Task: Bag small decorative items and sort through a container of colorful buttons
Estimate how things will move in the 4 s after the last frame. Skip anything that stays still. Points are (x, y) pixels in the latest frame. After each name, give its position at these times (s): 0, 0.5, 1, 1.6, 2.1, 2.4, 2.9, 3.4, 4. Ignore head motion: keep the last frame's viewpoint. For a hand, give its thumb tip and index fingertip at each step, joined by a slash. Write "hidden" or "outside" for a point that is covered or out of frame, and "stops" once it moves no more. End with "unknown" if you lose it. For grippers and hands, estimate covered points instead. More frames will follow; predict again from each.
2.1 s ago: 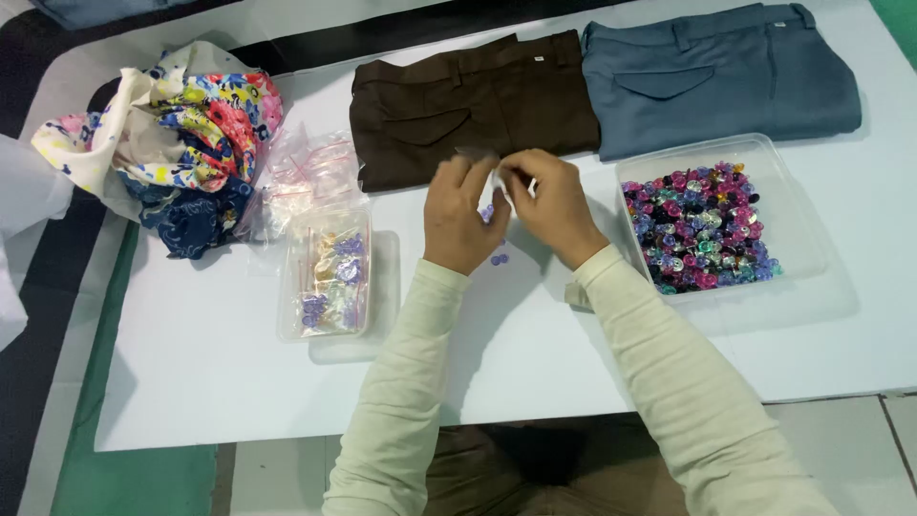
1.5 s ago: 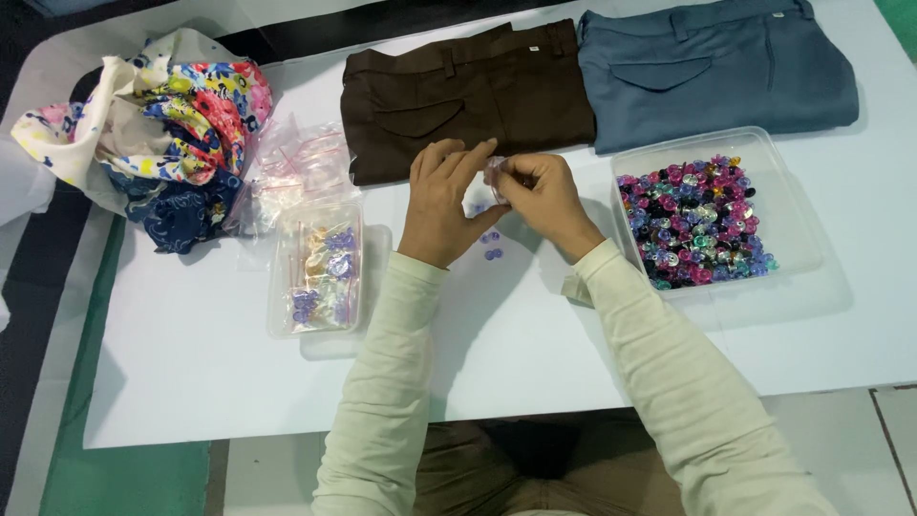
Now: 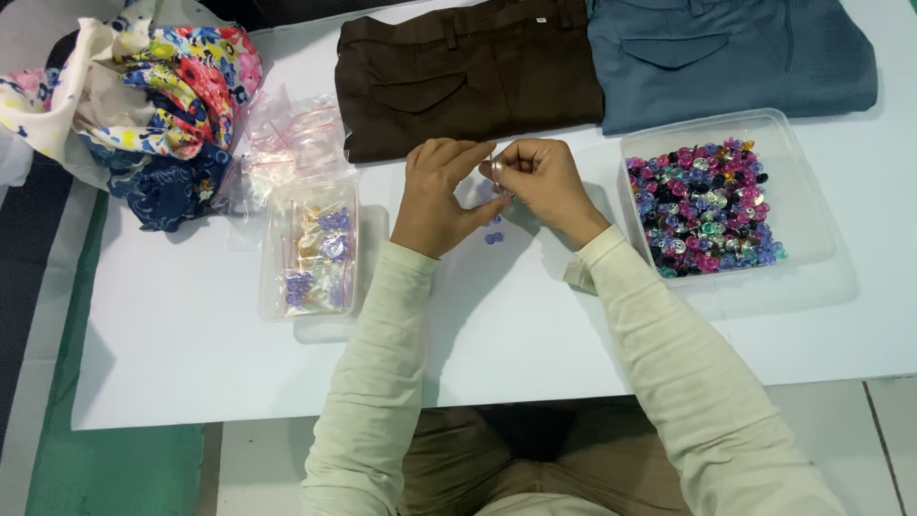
small clear zip bag: (484, 178) (472, 173) (447, 157) (458, 153) (479, 164) (470, 160) (451, 149) (456, 152) (490, 163)
pair of purple buttons: hidden hidden (484, 206) (484, 206) (484, 206) (484, 206) (482, 206) (485, 209) (505, 147)
left hand: (507, 202)/(495, 148) (500, 186)/(481, 146) (467, 167)/(443, 128) (482, 167)/(457, 122) (502, 177)/(485, 131) (501, 172)/(476, 126) (476, 154)/(448, 117) (482, 159)/(452, 122) (514, 177)/(493, 135)
right hand: (488, 172)/(490, 172) (491, 157)/(489, 162) (496, 193)/(476, 186) (504, 148)/(497, 137) (494, 150)/(484, 141) (511, 133)/(495, 123) (491, 205)/(476, 197) (489, 210)/(479, 208) (505, 143)/(497, 128)

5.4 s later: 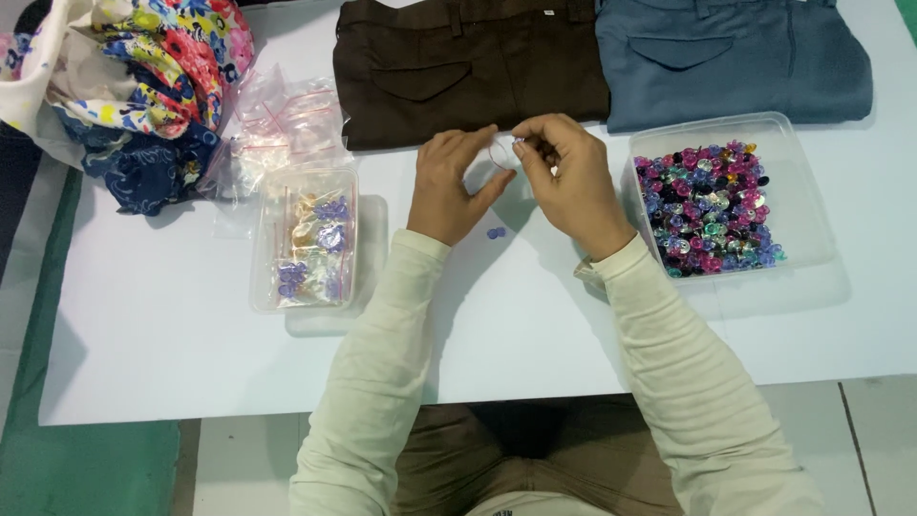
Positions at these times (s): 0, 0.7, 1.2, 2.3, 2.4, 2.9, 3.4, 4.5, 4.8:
small clear zip bag: (493, 161) (435, 139) (472, 155) (484, 153) (496, 161) (493, 158) (462, 143) (496, 130) (505, 129)
pair of purple buttons: (496, 232) (496, 232) (496, 232) (517, 154) (525, 145) hidden hidden hidden hidden
left hand: (513, 172)/(497, 128) (461, 137)/(427, 103) (496, 161)/(474, 122) (502, 158)/(486, 121) (519, 167)/(504, 128) (520, 161)/(508, 119) (428, 110)/(468, 91) (505, 175)/(503, 135) (504, 175)/(501, 133)
right hand: (519, 141)/(514, 134) (507, 155)/(493, 140) (510, 130)/(510, 125) (518, 159)/(512, 149) (528, 151)/(523, 140) (533, 126)/(524, 111) (495, 175)/(481, 166) (505, 168)/(504, 155) (510, 162)/(506, 156)

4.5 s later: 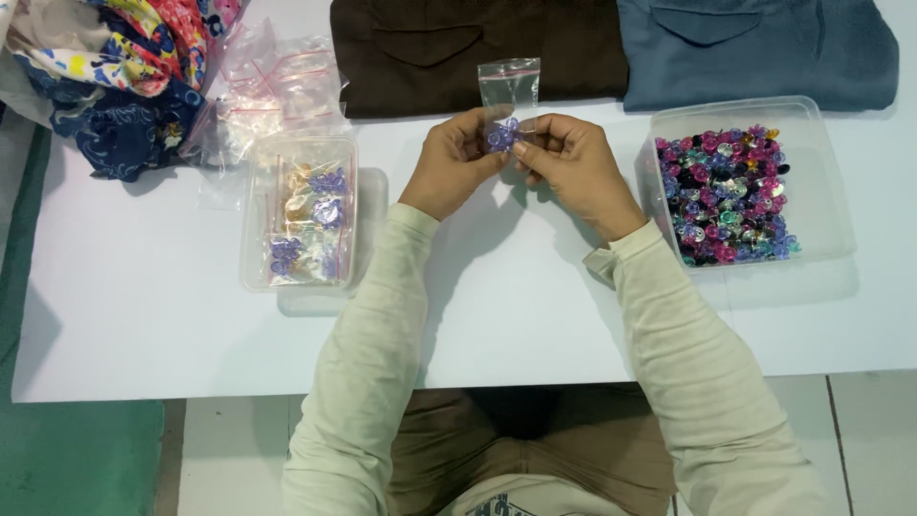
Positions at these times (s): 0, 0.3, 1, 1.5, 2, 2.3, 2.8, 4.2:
small clear zip bag: (507, 106) (516, 105) (517, 105) (529, 106) (521, 103) (519, 104) (520, 103) (527, 105)
left hand: (515, 156)/(514, 112) (513, 155)/(512, 110) (508, 156)/(511, 119) (517, 154)/(515, 112) (505, 139)/(506, 112) (508, 142)/(507, 111) (513, 149)/(507, 109) (512, 151)/(514, 114)

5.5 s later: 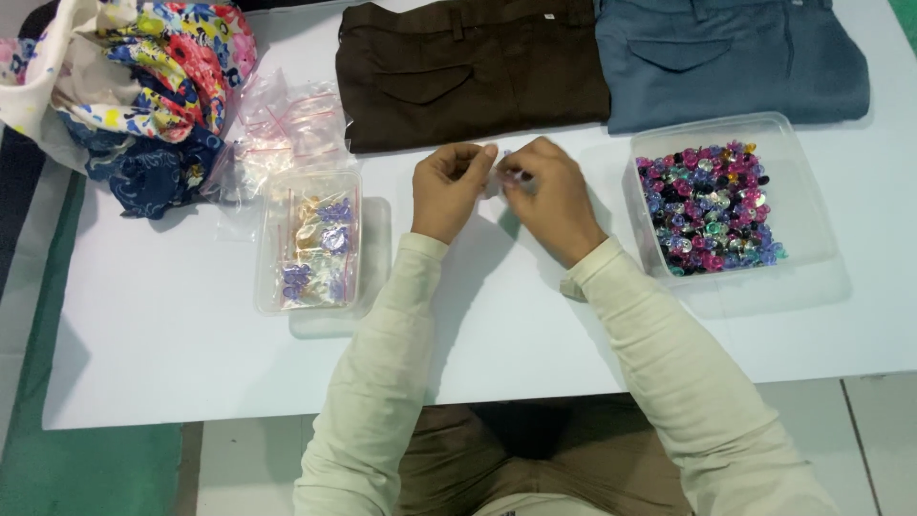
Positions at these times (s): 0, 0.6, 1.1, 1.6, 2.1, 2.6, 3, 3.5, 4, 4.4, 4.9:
small clear zip bag: (500, 172) (505, 186) (498, 180) (500, 183) (515, 195) (505, 206) (485, 196) (492, 204) (511, 230) (510, 234) (478, 210)
left hand: (495, 149)/(487, 155) (484, 169)/(487, 146) (482, 170)/(475, 147) (485, 169)/(482, 165) (499, 176)/(502, 175) (483, 181)/(476, 194) (477, 180)/(468, 183) (481, 182)/(473, 182) (498, 221)/(496, 208) (501, 216)/(501, 208) (473, 223)/(467, 195)
right hand: (506, 180)/(501, 170) (498, 201)/(502, 177) (515, 176)/(517, 175) (516, 175)/(518, 175) (510, 167)/(507, 165) (532, 140)/(532, 145) (498, 206)/(496, 205) (498, 209)/(496, 206) (505, 216)/(499, 197) (504, 221)/(509, 212) (509, 203)/(515, 208)

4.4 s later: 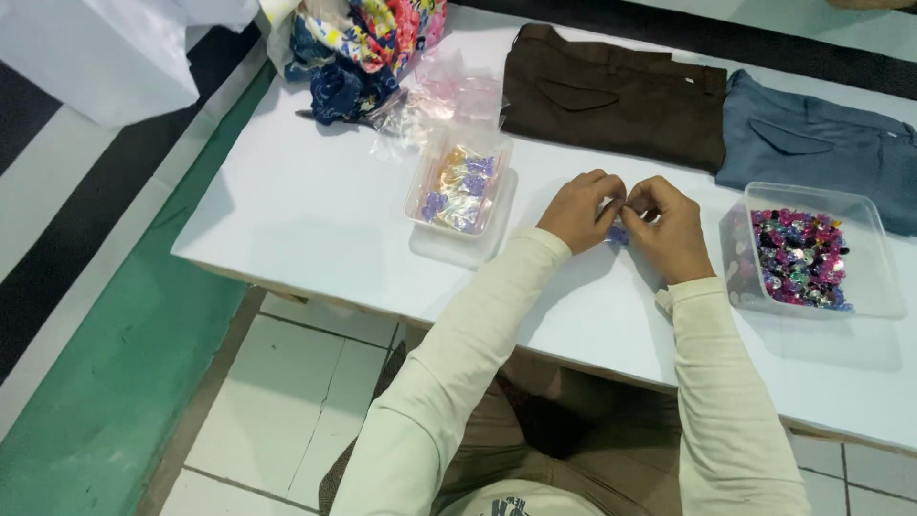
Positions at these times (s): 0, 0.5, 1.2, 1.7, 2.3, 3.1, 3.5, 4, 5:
small clear zip bag: (619, 224) (604, 194) (468, 170) stops
left hand: (620, 205)/(623, 198) (596, 202)/(597, 179) (449, 157)/(442, 137) (461, 185)/(447, 157) (583, 259)/(584, 218) (766, 242)/(782, 248) (770, 198)/(810, 202) (765, 198)/(797, 196) (788, 209)/(810, 193)
right hand: (621, 210)/(631, 202) (641, 190)/(645, 195) (488, 177)/(492, 170) (466, 192)/(471, 184) (606, 240)/(612, 212) (820, 278)/(810, 301) (763, 270)/(767, 246) (820, 235)/(821, 220) (827, 218)/(826, 213)

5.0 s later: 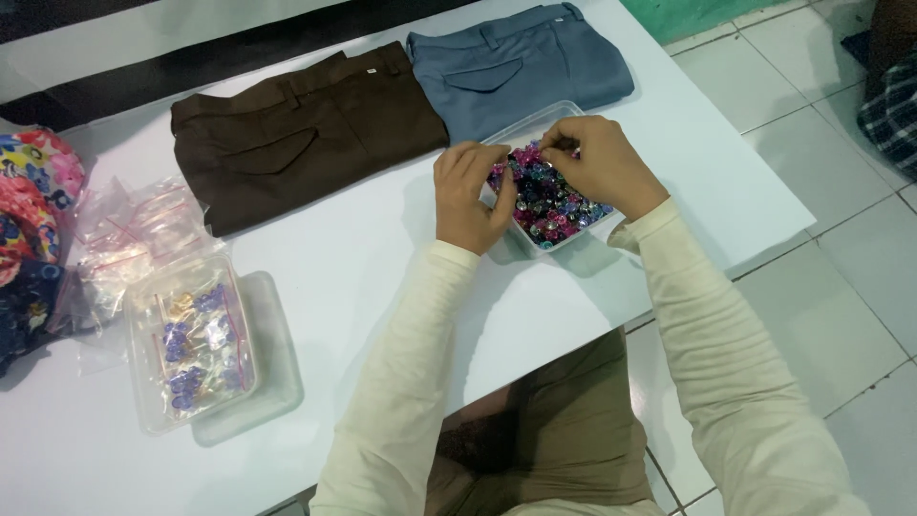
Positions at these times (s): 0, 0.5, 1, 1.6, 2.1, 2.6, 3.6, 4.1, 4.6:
black button: hidden hidden hidden hidden hidden hidden (427, 212) (372, 224) (377, 221)
left hand: (509, 171)/(512, 149) (504, 171)/(515, 159) (513, 173)/(516, 153) (523, 170)/(527, 155) (522, 176)/(525, 164) (529, 172)/(534, 178) (376, 225)/(380, 216) (360, 244)/(359, 228) (351, 240)/(355, 230)
right hand: (545, 152)/(543, 147) (571, 141)/(554, 133) (548, 157)/(546, 152) (533, 163)/(521, 166) (554, 173)/(542, 167) (574, 180)/(564, 183) (428, 217)/(410, 206) (376, 230)/(365, 224) (382, 224)/(372, 217)

